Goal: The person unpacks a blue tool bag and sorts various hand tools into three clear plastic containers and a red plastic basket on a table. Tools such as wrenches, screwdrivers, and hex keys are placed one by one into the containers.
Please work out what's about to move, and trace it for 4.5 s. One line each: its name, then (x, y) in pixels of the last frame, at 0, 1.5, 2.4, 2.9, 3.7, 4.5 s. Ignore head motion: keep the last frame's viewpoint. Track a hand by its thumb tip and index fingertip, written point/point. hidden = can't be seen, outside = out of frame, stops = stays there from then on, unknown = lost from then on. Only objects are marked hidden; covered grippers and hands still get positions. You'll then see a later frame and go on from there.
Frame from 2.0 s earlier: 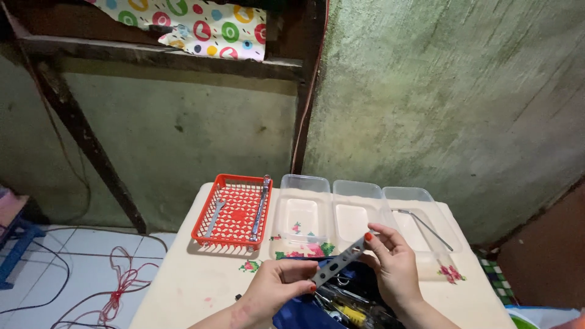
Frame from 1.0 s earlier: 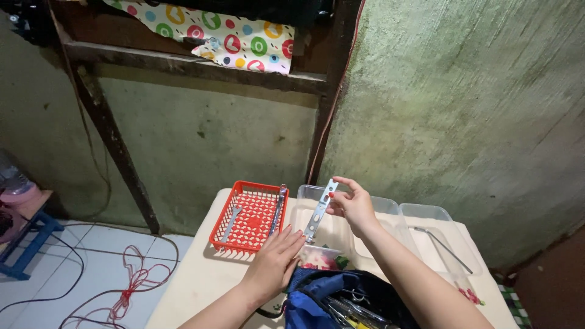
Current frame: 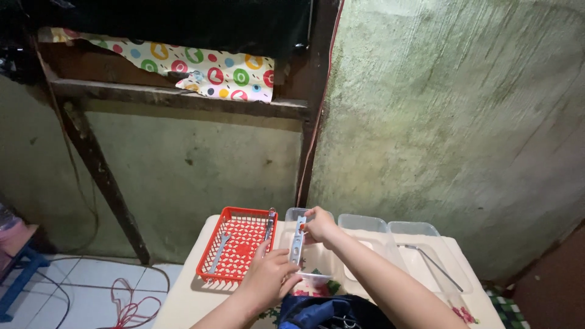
flat perforated metal wrench: (298, 241) (295, 258) stops
left hand: (300, 278)/(300, 270) (299, 274)/(303, 262) (354, 326)/(362, 318) outside outside outside/(357, 324)
right hand: (302, 227)/(304, 216) (323, 254)/(321, 231) (375, 318)/(364, 308) outside outside outside

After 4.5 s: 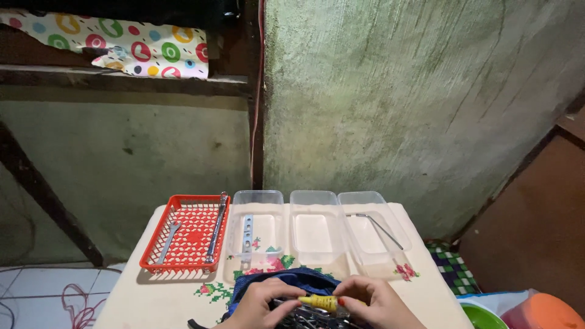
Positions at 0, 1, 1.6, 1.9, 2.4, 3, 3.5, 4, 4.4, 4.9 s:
yellow screwdriver: (319, 302) (311, 287) (314, 289) (315, 290) (315, 276) (312, 215) (297, 223) (294, 224) (296, 222) (298, 228)
left hand: (300, 303)/(305, 292) (303, 308)/(307, 269) (314, 316)/(320, 283) (310, 315)/(319, 284) (311, 311)/(310, 262) (320, 228)/(313, 211) (310, 243)/(304, 238) (312, 243)/(307, 236) (305, 243)/(305, 235) (309, 230)/(317, 212)
right hand: (338, 298)/(332, 297) (318, 306)/(314, 286) (306, 320)/(320, 294) (306, 321)/(320, 296) (314, 305)/(316, 282) (307, 227)/(313, 213) (309, 239)/(301, 237) (312, 242)/(302, 245) (307, 245)/(304, 241) (315, 229)/(313, 216)

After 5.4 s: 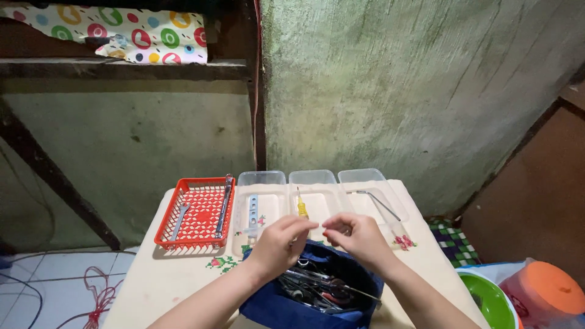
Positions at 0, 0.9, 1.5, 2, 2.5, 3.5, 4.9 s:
thick dark hex key: hidden hidden hidden (319, 272) (318, 264) (286, 238) (292, 229)
left hand: (308, 232)/(317, 226) (308, 273)/(310, 272) (308, 273)/(311, 270) (304, 271)/(312, 264) (304, 267)/(311, 257) (290, 242)/(293, 236) (297, 233)/(301, 227)
right hand: (324, 234)/(322, 230) (324, 285)/(325, 274) (325, 285)/(325, 278) (327, 282)/(328, 275) (330, 271)/(328, 254) (304, 292)/(298, 277) (310, 278)/(308, 261)

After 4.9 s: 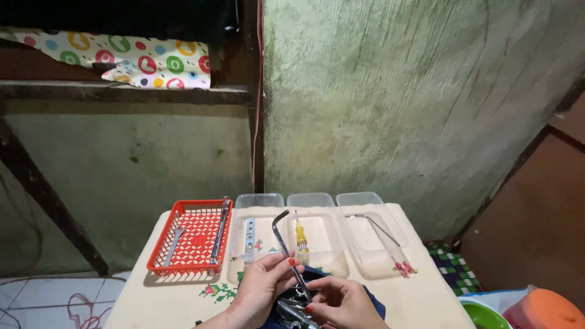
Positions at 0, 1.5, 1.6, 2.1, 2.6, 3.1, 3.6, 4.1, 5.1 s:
thick dark hex key: (288, 255) (361, 228) (359, 227) (354, 232) stops
left hand: (293, 259)/(297, 252) (349, 236)/(343, 228) (353, 239)/(347, 230) (351, 237)/(347, 226) (351, 231)/(349, 229) (344, 216)/(340, 205) (327, 206)/(332, 192) (304, 252)/(315, 242) (298, 304)/(301, 285)
right hand: (307, 307)/(304, 289) (364, 239)/(365, 237) (362, 240)/(364, 238) (358, 240)/(360, 240) (354, 241)/(355, 240) (357, 222)/(355, 218) (353, 216)/(342, 203) (325, 262)/(314, 256) (321, 296)/(313, 284)

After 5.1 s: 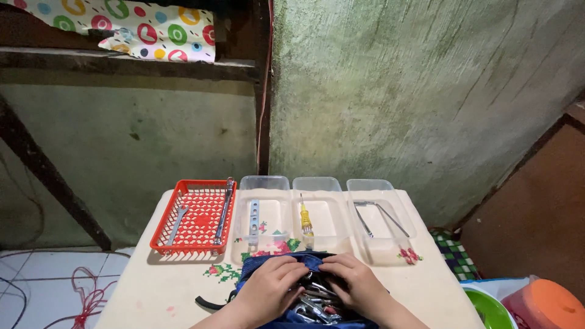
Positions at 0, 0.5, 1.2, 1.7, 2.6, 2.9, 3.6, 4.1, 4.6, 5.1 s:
long screwdriver with clear blue handle: hidden hidden hidden hidden (325, 284) (326, 288) (333, 287) (335, 273) (344, 262) (349, 251)
left hand: (304, 288)/(307, 269) (290, 273)/(300, 265) (283, 275)/(293, 271) (280, 275)/(289, 272) (294, 280)/(298, 271) (286, 271)/(292, 272) (287, 273)/(292, 273) (290, 272)/(293, 270) (292, 269)/(292, 264) (276, 251)/(279, 245)
right hand: (327, 280)/(319, 268) (335, 270)/(326, 264) (343, 270)/(337, 267) (350, 283)/(346, 278) (345, 293)/(348, 287) (347, 295)/(354, 289) (368, 300)/(371, 293) (357, 287)/(348, 261) (379, 258)/(374, 256) (397, 247)/(390, 245)

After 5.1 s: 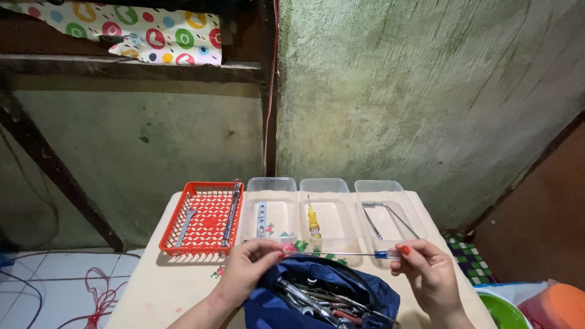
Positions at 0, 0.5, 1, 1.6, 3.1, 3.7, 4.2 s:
long screwdriver with clear blue handle: (356, 254) (314, 264) (306, 270) (325, 254) (324, 213) stops
left hand: (282, 254)/(285, 248) (255, 235)/(255, 227) (268, 240)/(274, 228) (309, 212)/(317, 213) (310, 192)/(299, 173) (314, 200)/(304, 182) (316, 201)/(304, 184)
right hand: (406, 250)/(399, 248) (354, 294)/(353, 285) (334, 305)/(325, 290) (332, 284)/(325, 270) (333, 228)/(332, 226) (337, 227)/(336, 223) (331, 229)/(333, 225)

